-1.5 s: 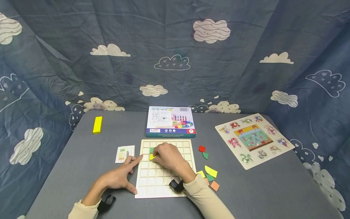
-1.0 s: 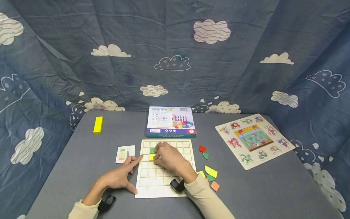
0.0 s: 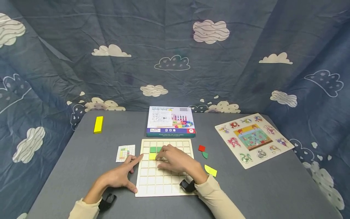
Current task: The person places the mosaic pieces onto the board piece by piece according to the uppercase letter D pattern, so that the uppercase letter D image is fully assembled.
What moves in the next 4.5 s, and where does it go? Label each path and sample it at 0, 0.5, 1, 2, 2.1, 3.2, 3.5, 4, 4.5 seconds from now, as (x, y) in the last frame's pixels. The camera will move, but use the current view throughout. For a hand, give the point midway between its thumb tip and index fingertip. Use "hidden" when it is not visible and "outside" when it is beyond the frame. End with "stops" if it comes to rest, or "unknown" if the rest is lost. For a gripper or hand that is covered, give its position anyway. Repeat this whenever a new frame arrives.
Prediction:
yellow square tile: (201, 172) (201, 172) (201, 172) (202, 173) (202, 173) (179, 163) (171, 162) (156, 159) (153, 160)
right hand: (162, 163) (179, 167) (195, 172) (203, 174) (203, 173) (183, 161) (175, 160) (161, 157) (158, 157)

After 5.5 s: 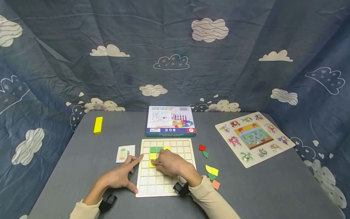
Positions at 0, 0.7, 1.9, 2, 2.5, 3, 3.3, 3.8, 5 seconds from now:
yellow square tile: (214, 172) (214, 172) (214, 171) (214, 171) (214, 171) (214, 171) (215, 171) (215, 171) (193, 162)
right hand: (159, 164) (165, 165) (215, 172) (216, 172) (217, 173) (217, 172) (217, 172) (218, 171) (196, 159)

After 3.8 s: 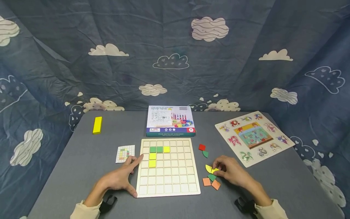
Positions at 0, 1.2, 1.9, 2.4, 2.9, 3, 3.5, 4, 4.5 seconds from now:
yellow square tile: (215, 170) (193, 162) (164, 160) (155, 167) (152, 169) stops
right hand: (218, 171) (196, 159) (169, 158) (159, 163) (157, 164) (157, 165) (157, 171) (158, 169) (176, 171)

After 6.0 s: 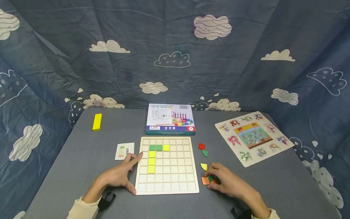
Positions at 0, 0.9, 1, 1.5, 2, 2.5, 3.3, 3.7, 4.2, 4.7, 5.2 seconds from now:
orange square tile: (206, 181) (201, 177) (199, 176) (182, 170) (165, 170) (155, 171) (151, 177) stops
right hand: (210, 182) (205, 177) (203, 176) (186, 170) (170, 170) (160, 171) (157, 179) (159, 180) (161, 180) (187, 184) (214, 187)

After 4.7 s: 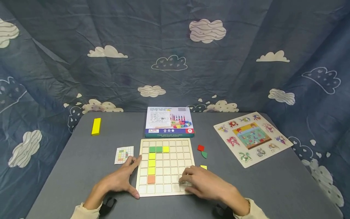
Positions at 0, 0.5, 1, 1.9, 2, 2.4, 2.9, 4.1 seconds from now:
orange square tile: (215, 185) (215, 185) (215, 185) (213, 186) (213, 186) (211, 187) (204, 180) (165, 176)
right hand: (187, 186) (214, 188) (219, 188) (216, 186) (215, 187) (213, 187) (207, 180) (168, 175)

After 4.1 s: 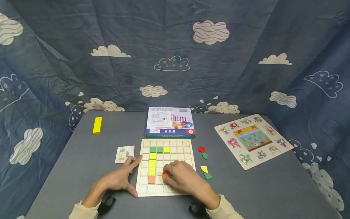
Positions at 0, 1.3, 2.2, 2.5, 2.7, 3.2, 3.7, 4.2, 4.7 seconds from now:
right hand: (169, 175) (168, 183) (170, 179) (185, 177) (193, 176) (207, 173) (210, 173) (209, 173) (207, 169)

